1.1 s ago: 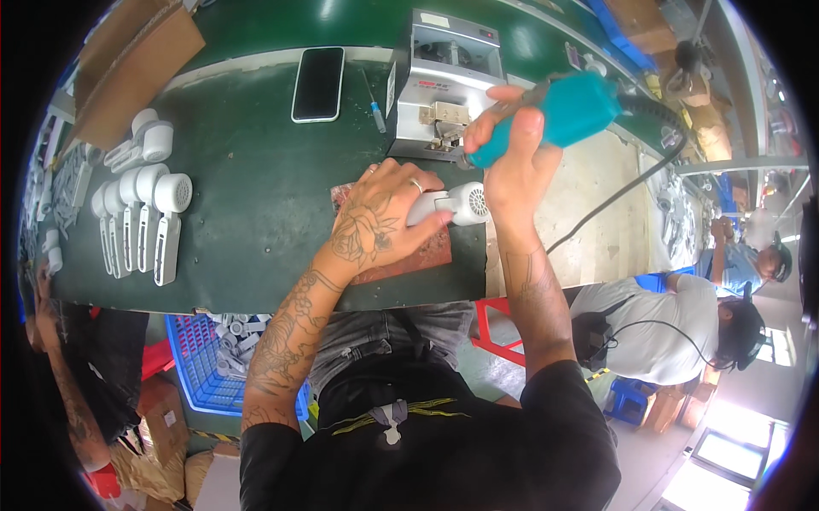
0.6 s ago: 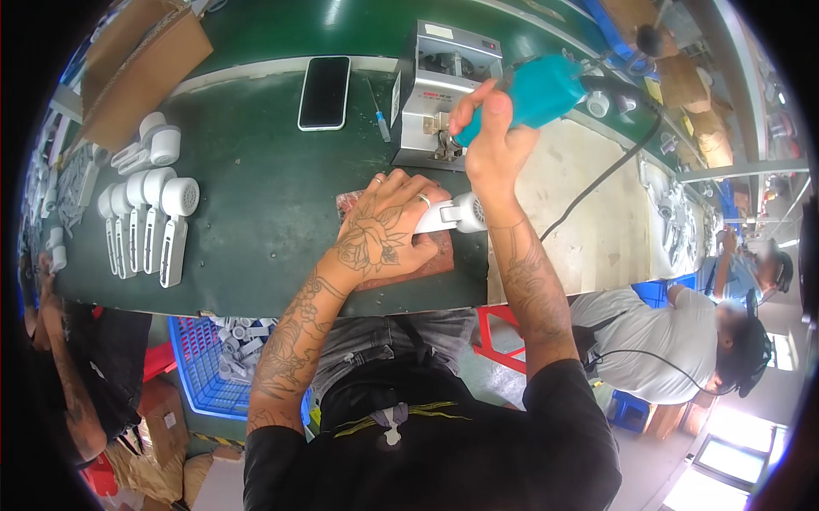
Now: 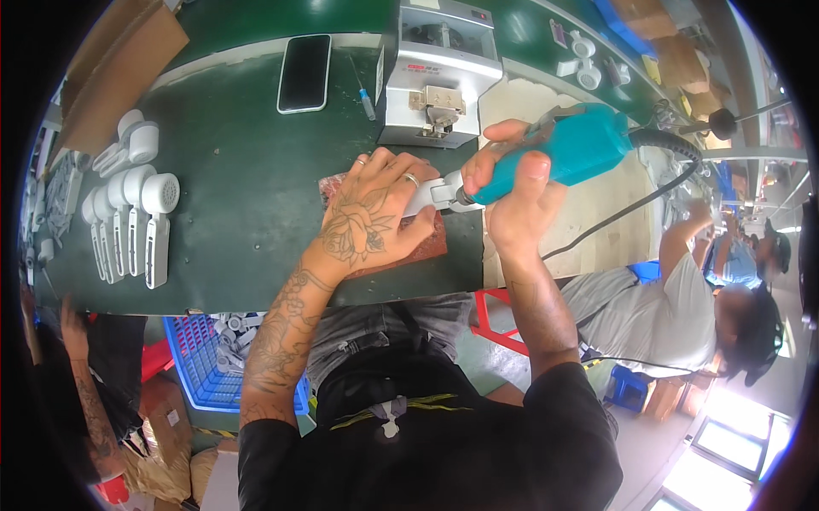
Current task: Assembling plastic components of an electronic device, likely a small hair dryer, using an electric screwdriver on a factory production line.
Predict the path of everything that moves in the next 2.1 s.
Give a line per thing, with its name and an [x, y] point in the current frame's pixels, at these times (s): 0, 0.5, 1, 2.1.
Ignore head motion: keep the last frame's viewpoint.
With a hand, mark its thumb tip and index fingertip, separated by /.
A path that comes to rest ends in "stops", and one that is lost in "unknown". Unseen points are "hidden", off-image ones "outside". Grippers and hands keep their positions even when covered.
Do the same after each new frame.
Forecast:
teal electric screwdriver: [563, 151] [554, 166] [567, 170] [560, 135]
white plastic handheld device with round head: [435, 194] [437, 198] [448, 202] [180, 206]
left hand: [423, 213]/[427, 183] [428, 207]/[428, 183] [429, 222]/[435, 194] [186, 225]/[166, 217]
right hand: [544, 160]/[494, 132] [523, 178]/[483, 160] [564, 178]/[510, 147] [542, 125]/[528, 104]

